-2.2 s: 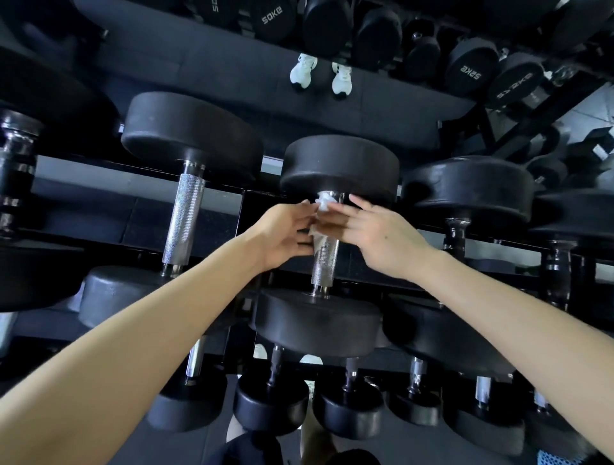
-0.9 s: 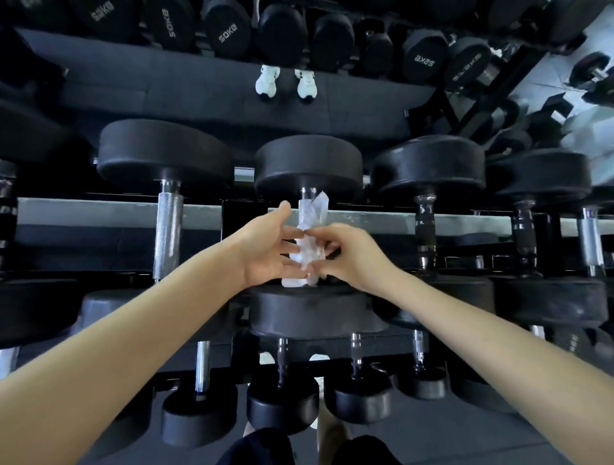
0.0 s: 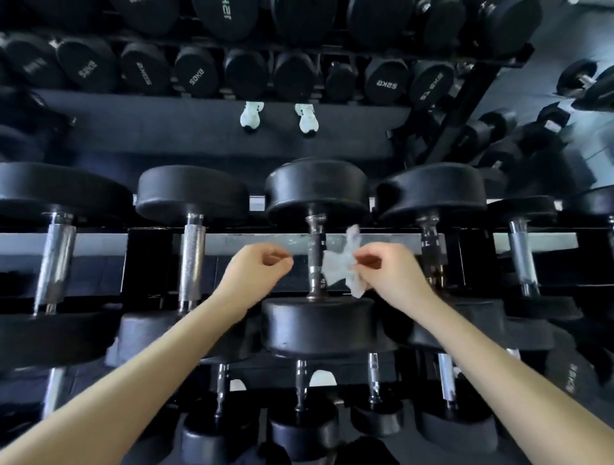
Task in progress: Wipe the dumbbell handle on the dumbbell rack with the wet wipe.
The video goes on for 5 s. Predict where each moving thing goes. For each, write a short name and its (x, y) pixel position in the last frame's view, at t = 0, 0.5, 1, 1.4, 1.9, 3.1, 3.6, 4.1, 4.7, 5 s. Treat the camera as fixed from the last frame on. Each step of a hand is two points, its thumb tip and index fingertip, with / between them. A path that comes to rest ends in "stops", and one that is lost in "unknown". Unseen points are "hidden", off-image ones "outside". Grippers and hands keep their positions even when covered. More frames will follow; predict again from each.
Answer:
white wet wipe: (344, 264) (315, 259) (309, 261) (312, 259) (315, 260) (316, 236) (316, 252) (316, 252) (320, 265) (373, 248)
left hand: (290, 260)/(294, 257) (306, 263)/(309, 247) (307, 257)/(301, 245) (302, 253)/(306, 241) (317, 252)/(312, 251) (320, 217)/(313, 227) (328, 247)/(316, 251) (321, 272)/(313, 252) (326, 288)/(312, 277) (294, 249)/(294, 234)
right hand: (350, 264)/(350, 259) (316, 268)/(323, 250) (320, 260)/(324, 253) (323, 252)/(318, 249) (315, 255)/(323, 270) (321, 224)/(323, 227) (321, 248)/(320, 245) (315, 264)/(320, 269) (327, 281)/(349, 285) (401, 241)/(396, 237)

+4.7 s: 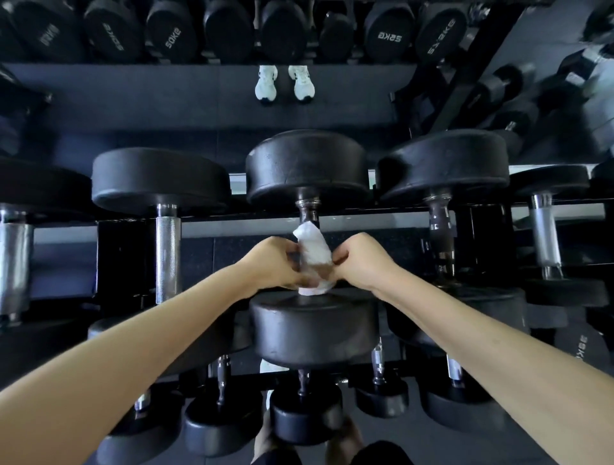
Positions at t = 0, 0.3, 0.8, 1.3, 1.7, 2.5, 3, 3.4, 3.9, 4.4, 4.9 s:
white wet wipe: (314, 257) (374, 237) (317, 261) (310, 237) (300, 247) (306, 250) (309, 245) (308, 224) (308, 266) (319, 255) (481, 261)
left hand: (321, 283)/(305, 271) (281, 243)/(281, 224) (302, 298)/(296, 270) (297, 309)/(294, 278) (295, 294)/(292, 271) (301, 231)/(299, 240) (304, 225)/(303, 231) (309, 203)/(309, 210) (323, 265)/(298, 274) (319, 259)/(312, 256) (445, 251)/(435, 259)
right hand: (322, 274)/(347, 281) (406, 229)/(400, 223) (307, 262)/(325, 250) (304, 224)/(317, 239) (304, 235)/(325, 248) (316, 236)/(314, 235) (328, 246)/(313, 235) (321, 224)/(306, 210) (308, 283)/(322, 286) (333, 271)/(332, 259) (511, 264)/(505, 257)

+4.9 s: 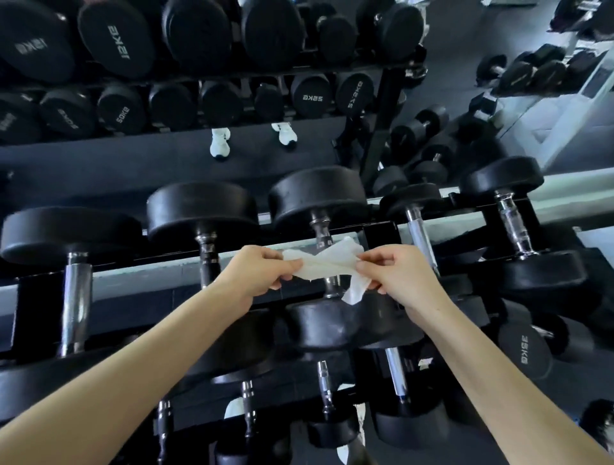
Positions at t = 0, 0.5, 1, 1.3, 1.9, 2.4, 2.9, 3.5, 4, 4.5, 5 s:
white wet wipe: (332, 266) (331, 258) (320, 237) (319, 237) (322, 241) (330, 264) (333, 252) (334, 256) (327, 255) (329, 270) (339, 226)
left hand: (304, 261)/(293, 269) (321, 252)/(320, 262) (325, 238)/(316, 241) (321, 238)/(315, 244) (322, 235)/(314, 243) (336, 269)/(325, 273) (339, 245)/(325, 239) (322, 248)/(325, 248) (308, 256)/(310, 251) (286, 242)/(289, 238) (278, 240)/(283, 237)
right hand: (356, 264)/(352, 260) (347, 246)/(339, 254) (323, 235)/(325, 240) (321, 240)/(328, 242) (318, 241)/(324, 242) (332, 271)/(336, 266) (337, 248)/(331, 227) (331, 252)/(328, 252) (319, 253)/(326, 261) (336, 250)/(320, 268) (352, 227)/(340, 230)

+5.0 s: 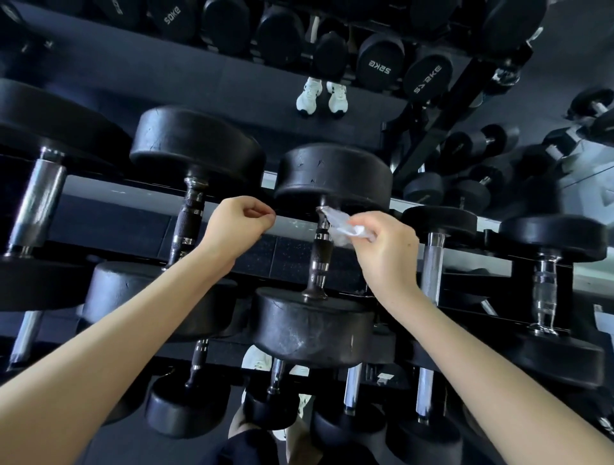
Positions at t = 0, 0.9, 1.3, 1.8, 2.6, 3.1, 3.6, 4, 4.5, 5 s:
white wet wipe: (346, 225) (324, 244) (324, 237) (324, 231) (319, 278) (318, 277) (327, 274) (481, 311) (443, 270) (435, 270)
left hand: (273, 216)/(279, 215) (324, 250)/(317, 248) (321, 227)/(319, 221) (329, 209)/(327, 213) (328, 276)/(308, 277) (327, 274)/(306, 275) (321, 278)/(310, 273) (399, 268)/(409, 270) (439, 315)/(436, 305) (443, 328)/(424, 311)
right hand: (360, 232)/(346, 230) (335, 250)/(327, 256) (331, 239)/(329, 252) (327, 214)/(324, 224) (314, 287)/(324, 281) (319, 280)/(327, 285) (327, 277)/(336, 279) (489, 307)/(497, 298) (442, 290)/(431, 271) (447, 278)/(428, 270)

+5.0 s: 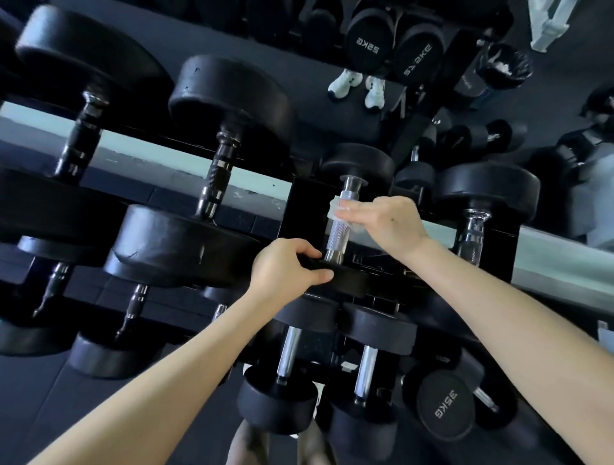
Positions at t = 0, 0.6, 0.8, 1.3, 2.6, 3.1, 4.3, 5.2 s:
white wet wipe: (342, 213) (338, 218) (338, 215) (336, 215) (333, 238) (346, 215) (346, 231) (350, 214)
right hand: (354, 222)/(335, 213) (341, 227)/(327, 221) (345, 226)/(323, 216) (367, 214)/(332, 217) (339, 241)/(327, 246) (366, 197)/(347, 196) (337, 231)/(337, 225) (336, 208)/(345, 211)

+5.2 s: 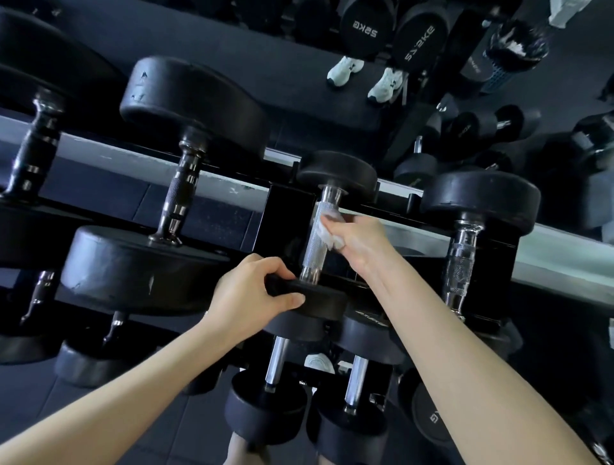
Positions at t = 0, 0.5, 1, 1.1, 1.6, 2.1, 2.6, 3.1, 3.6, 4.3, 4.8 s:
white wet wipe: (329, 227) (337, 238) (299, 223) (307, 216) (312, 236) (323, 220) (314, 238) (313, 242) (402, 289) (486, 270) (479, 286)
left hand: (305, 296)/(294, 278) (299, 237)/(298, 224) (308, 205)/(295, 198) (317, 199)/(302, 195) (324, 243)/(315, 231) (333, 239)/(317, 218) (331, 248)/(316, 229) (330, 258)/(316, 229) (421, 275)/(422, 259) (448, 263)/(456, 259) (464, 341)/(438, 311)
right hand: (315, 220)/(324, 224) (326, 229)/(327, 217) (365, 210)/(342, 217) (377, 222)/(353, 225) (365, 243)/(352, 236) (393, 237)/(380, 230) (436, 286)/(438, 274) (437, 287)/(431, 281) (427, 320)/(444, 271) (485, 268)/(485, 283) (473, 296)/(480, 308)

